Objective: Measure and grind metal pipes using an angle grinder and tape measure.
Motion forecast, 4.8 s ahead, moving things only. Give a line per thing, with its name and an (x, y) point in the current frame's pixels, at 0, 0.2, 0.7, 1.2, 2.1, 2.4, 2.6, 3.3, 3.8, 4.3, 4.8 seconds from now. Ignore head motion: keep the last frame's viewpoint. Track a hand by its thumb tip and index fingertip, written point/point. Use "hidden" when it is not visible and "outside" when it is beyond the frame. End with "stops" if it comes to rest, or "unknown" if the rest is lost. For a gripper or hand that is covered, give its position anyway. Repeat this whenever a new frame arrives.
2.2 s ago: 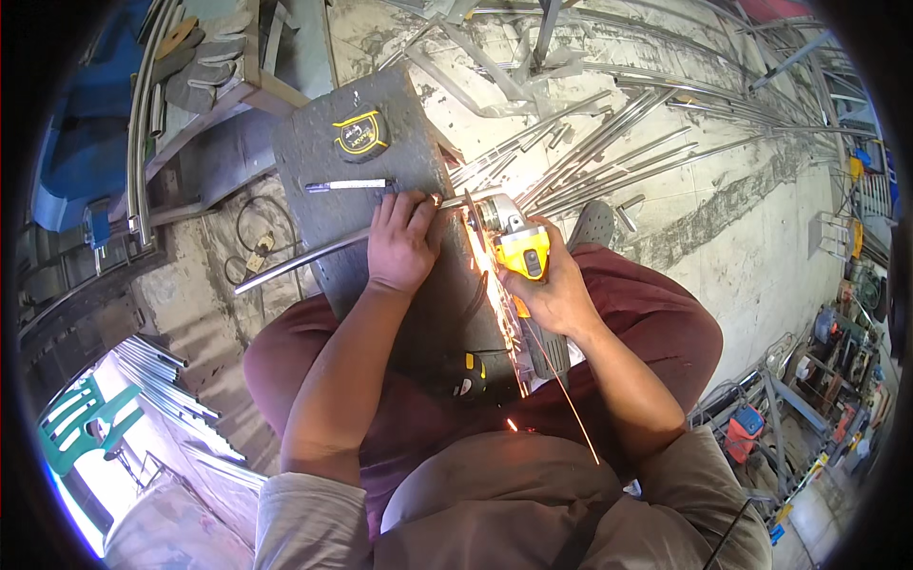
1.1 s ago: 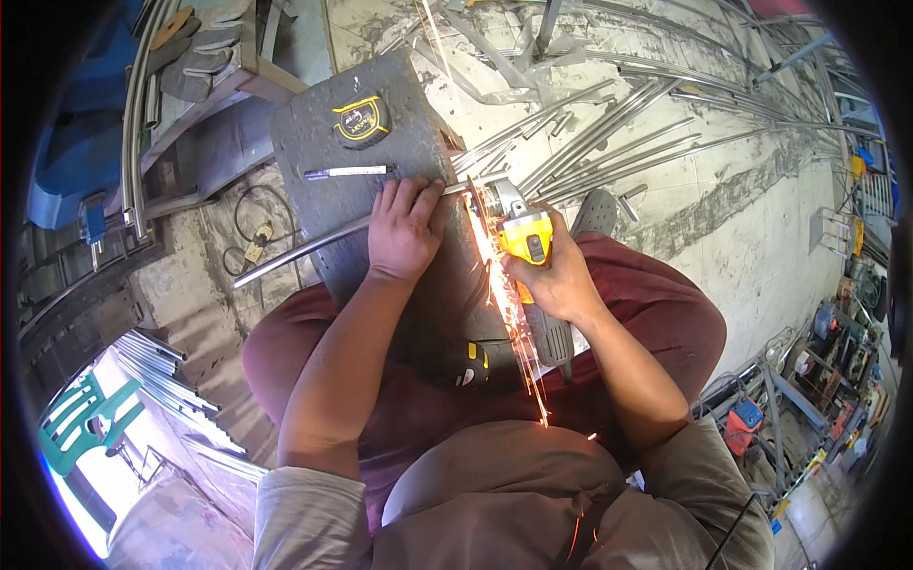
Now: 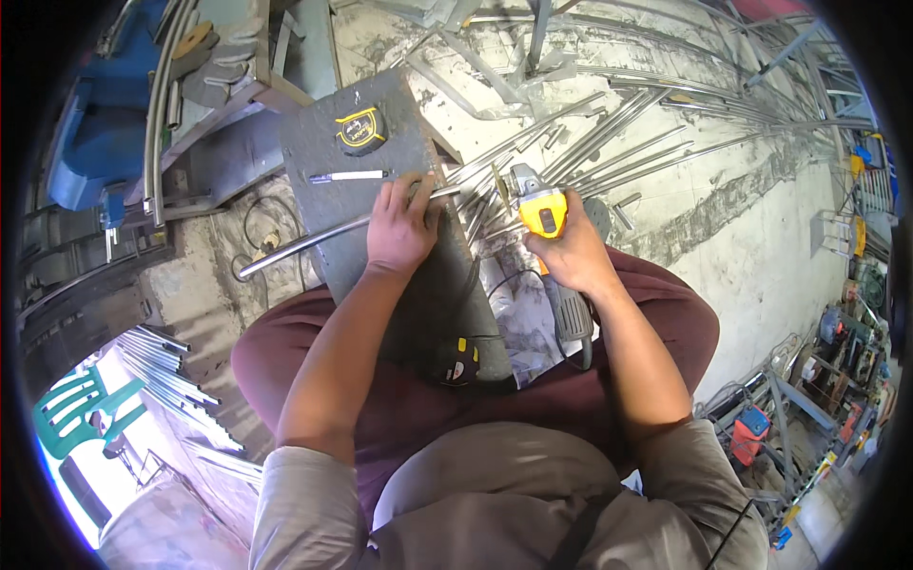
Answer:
yellow angle grinder: (546, 228) (566, 237) (546, 250) (534, 236) (594, 221) (646, 226) (652, 224) (715, 268) (712, 266) (714, 251) (724, 248)
steel pipe: (348, 227) (377, 242) (383, 252) (372, 229) (372, 239) (376, 239) (377, 246) (373, 252) stops
steel pipe: hidden hidden hidden hidden hidden hidden hidden (507, 135) (507, 135) (506, 151) (590, 104)
left hand: (441, 200)/(433, 171) (476, 215)/(467, 184) (471, 221)/(464, 180) (452, 166)/(441, 121) (362, 268)/(341, 242) (360, 263)/(350, 245) (364, 271)/(351, 249) (527, 279)/(525, 268) (518, 172)/(506, 140) (511, 162)/(503, 152) (646, 110)/(639, 105)
right hand: (530, 235)/(558, 194) (557, 251)/(588, 196) (543, 273)/(569, 210) (535, 256)/(565, 191) (612, 203)/(586, 185) (656, 194)/(624, 198) (656, 207)/(630, 204) (724, 252)/(701, 245) (716, 254)/(697, 253) (721, 248)/(698, 245) (728, 244)/(712, 229)

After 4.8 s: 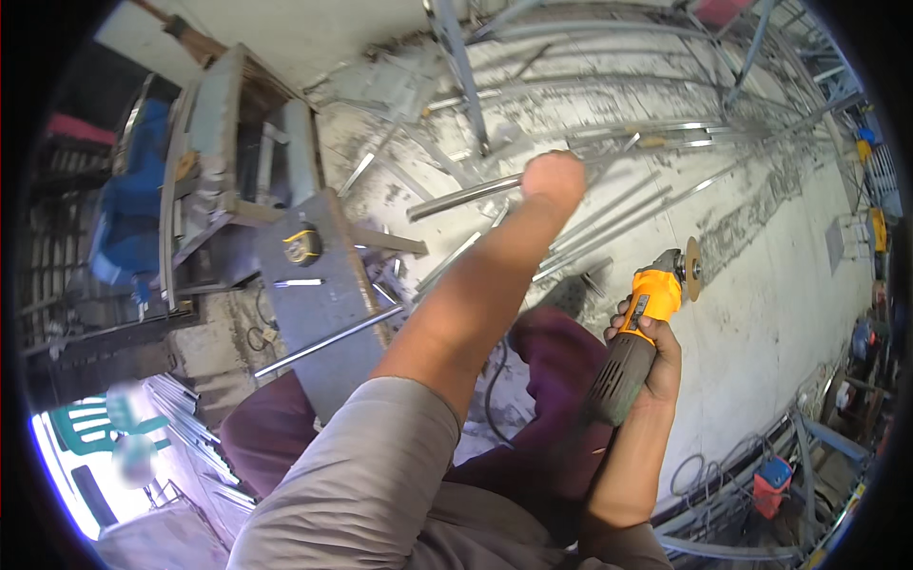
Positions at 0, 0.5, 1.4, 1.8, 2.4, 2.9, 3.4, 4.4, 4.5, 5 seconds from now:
yellow angle grinder: (645, 321) (637, 311) (609, 306) (610, 313) (591, 329) (576, 367) (633, 418) (604, 470) (608, 468) (578, 461)
steel pipe: (328, 339) (328, 339) (328, 339) (328, 339) (328, 339) (328, 339) (328, 339) (325, 348) (326, 351) (323, 359)
steel pipe: (535, 177) (497, 173) (163, 142) (247, 177) (223, 125) (344, 275) (374, 298) (419, 300) (421, 307) (419, 320)
left hand: (568, 176)/(565, 172) (527, 223)/(530, 202) (155, 276)/(91, 241) (230, 293)/(181, 237) (168, 341)/(130, 294) (340, 310)/(337, 288) (382, 331)/(372, 301) (387, 338)/(380, 321) stops
right hand: (645, 316)/(632, 300) (629, 316)/(632, 273) (596, 321)/(592, 278) (595, 328)/(599, 285) (580, 352)/(580, 289) (569, 395)/(563, 320) (648, 437)/(614, 373) (598, 478)/(598, 456) (601, 475)/(603, 454) (571, 466)/(573, 449)

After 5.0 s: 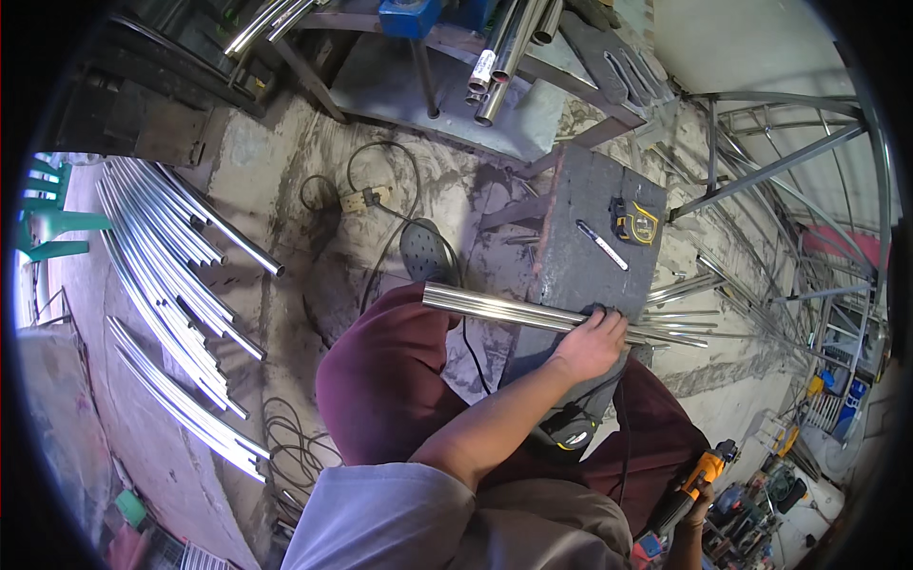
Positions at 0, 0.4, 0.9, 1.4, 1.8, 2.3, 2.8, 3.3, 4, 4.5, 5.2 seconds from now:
yellow angle grinder: (700, 477) (702, 475) (701, 476) (702, 474) (702, 476) (702, 475) (701, 475) (702, 471) (680, 414) (657, 413) (601, 408)
steel pipe: (531, 321) (530, 320) (528, 322) (528, 321) (528, 322) (528, 323) (528, 322) (529, 322) (567, 335) stops
steel pipe: (583, 321) (582, 321) (582, 323) (581, 322) (581, 322) (581, 323) (581, 322) (579, 323) (601, 324) (614, 324) (610, 321)
left hand: (618, 350)/(615, 328) (618, 350)/(616, 327) (621, 350)/(617, 326) (618, 350)/(616, 329) (618, 350)/(618, 327) (619, 348)/(618, 331) (619, 349)/(617, 333) (614, 348)/(613, 333) (610, 341)/(611, 322) stops
right hand: (701, 479)/(691, 470) (701, 478)/(693, 467) (701, 477)/(693, 467) (702, 477)/(696, 464) (701, 477)/(695, 464) (702, 476)/(694, 468) (703, 477)/(695, 467) (713, 473)/(702, 464) (674, 419)/(677, 391) (678, 402)/(663, 381) (593, 422)/(600, 388)

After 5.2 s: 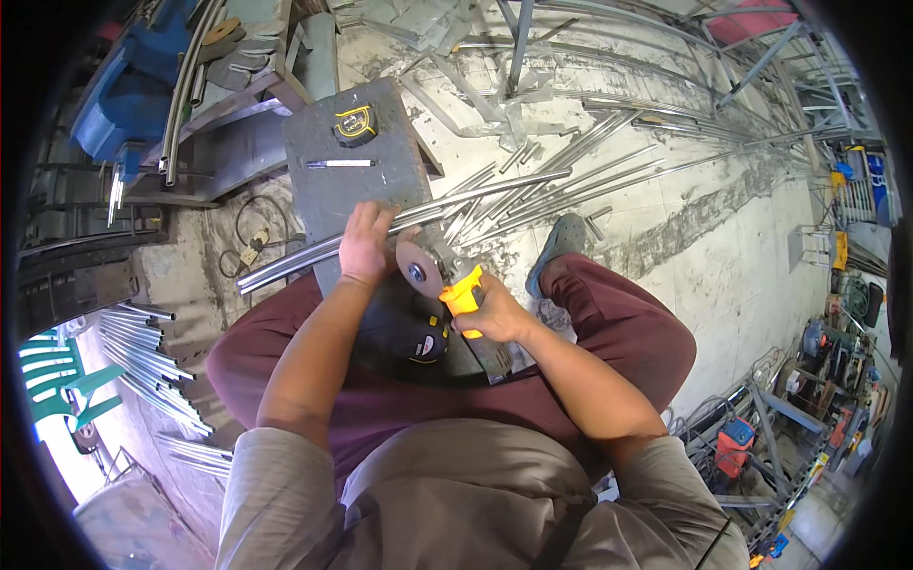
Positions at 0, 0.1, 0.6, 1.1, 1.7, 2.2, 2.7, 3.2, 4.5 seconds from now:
yellow angle grinder: (464, 304) (466, 315) (475, 314) (500, 272) (496, 272) stops
right hand: (455, 323)/(454, 284) (459, 334)/(453, 293) (466, 347)/(456, 289) (508, 257)/(509, 226) (481, 280)/(504, 235) (480, 279)/(504, 233) (476, 276)/(505, 231) stops

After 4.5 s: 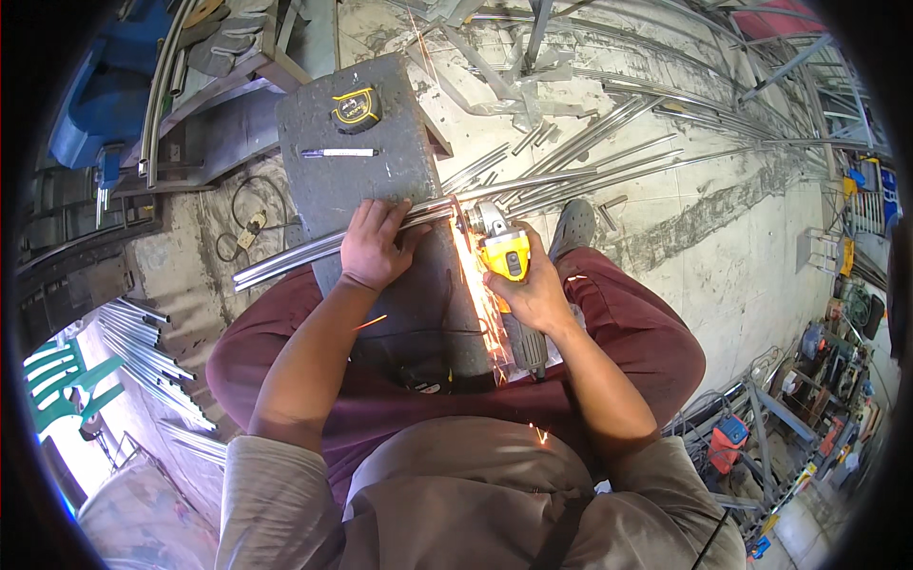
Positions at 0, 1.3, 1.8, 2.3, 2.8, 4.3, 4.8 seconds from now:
yellow angle grinder: (508, 266) (507, 262) (508, 261) (507, 261) (507, 259) (517, 241) (594, 252)
steel pipe: (412, 209) (413, 210) (414, 209) (412, 209) (343, 234) (348, 237) (353, 248)
left hand: (424, 228)/(411, 200) (422, 229)/(410, 200) (421, 228)/(410, 201) (422, 229)/(411, 201) (422, 227)/(411, 202) (409, 187)/(401, 139) (441, 215)/(434, 166)
right hand: (489, 275)/(524, 227) (489, 268)/(520, 221) (489, 268)/(520, 220) (490, 267)/(519, 218) (488, 262)/(516, 218) (518, 265)/(543, 196) (603, 237)/(587, 205)

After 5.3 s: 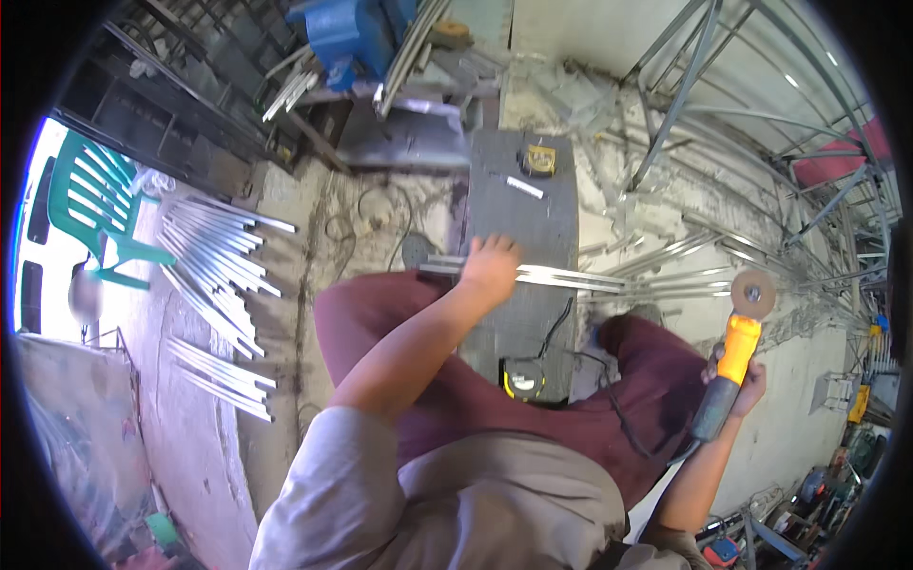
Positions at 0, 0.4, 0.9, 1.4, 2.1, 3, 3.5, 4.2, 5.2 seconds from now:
yellow angle grinder: (736, 356) (722, 358) (708, 355) (708, 355) (657, 301) (617, 280) (636, 278) (616, 272) (652, 277)
steel pipe: (524, 269) (522, 278) (490, 176) (490, 196) (501, 230) (512, 224) (513, 234) (509, 233) (495, 226)
left hand: (511, 272)/(513, 252) (505, 296)/(504, 274) (535, 186)/(531, 172) (509, 171)/(520, 171) (555, 233)/(549, 246) (561, 237)/(564, 225) (561, 247)/(565, 235) (561, 237)/(571, 206) (469, 221)/(451, 199)
right hand: (757, 360)/(732, 335) (737, 355)/(722, 330) (724, 350)/(707, 328) (721, 354)/(705, 330) (679, 270)/(659, 268) (607, 275)/(616, 263) (627, 276)/(649, 261) (611, 281)/(638, 254) (661, 263)/(652, 249)

